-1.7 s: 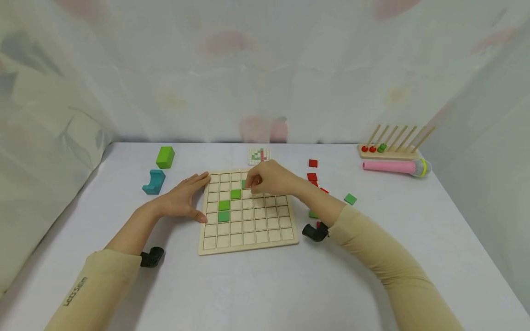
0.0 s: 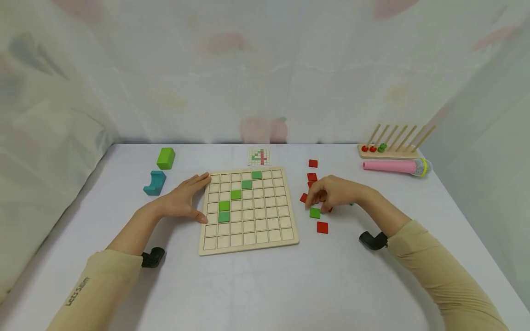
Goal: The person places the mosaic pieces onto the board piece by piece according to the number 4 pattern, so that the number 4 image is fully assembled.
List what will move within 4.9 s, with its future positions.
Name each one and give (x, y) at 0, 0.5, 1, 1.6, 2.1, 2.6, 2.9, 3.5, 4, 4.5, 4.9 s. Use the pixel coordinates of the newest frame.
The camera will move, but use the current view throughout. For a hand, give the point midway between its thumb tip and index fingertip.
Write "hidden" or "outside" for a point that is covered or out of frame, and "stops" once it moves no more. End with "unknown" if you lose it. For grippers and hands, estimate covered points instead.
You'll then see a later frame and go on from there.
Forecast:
lime green square tile: (315, 213) (314, 212) (314, 209) (308, 206) (291, 201) (273, 200) (262, 203) (238, 201) (236, 210) (236, 216) (236, 215)
right hand: (310, 210) (309, 212) (311, 211) (303, 206) (285, 201) (266, 202) (254, 204) (230, 201) (228, 208) (229, 213) (229, 212)

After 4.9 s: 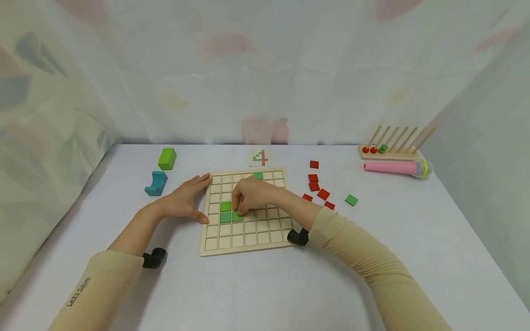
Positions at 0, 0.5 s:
right hand: (231, 213) (249, 192)

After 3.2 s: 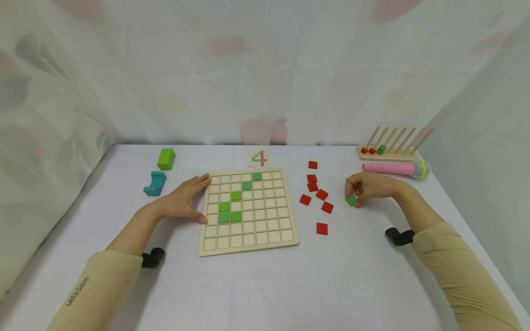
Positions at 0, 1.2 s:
emerald green square tile: (351, 200) (312, 194)
right hand: (347, 203) (309, 194)

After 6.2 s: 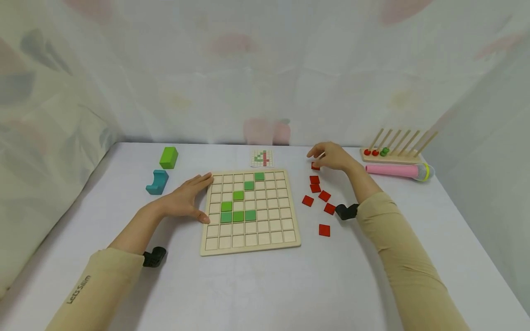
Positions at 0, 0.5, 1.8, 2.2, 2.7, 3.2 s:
red square tile: (316, 165) (316, 165) (316, 166) (317, 166) (315, 163) (298, 163)

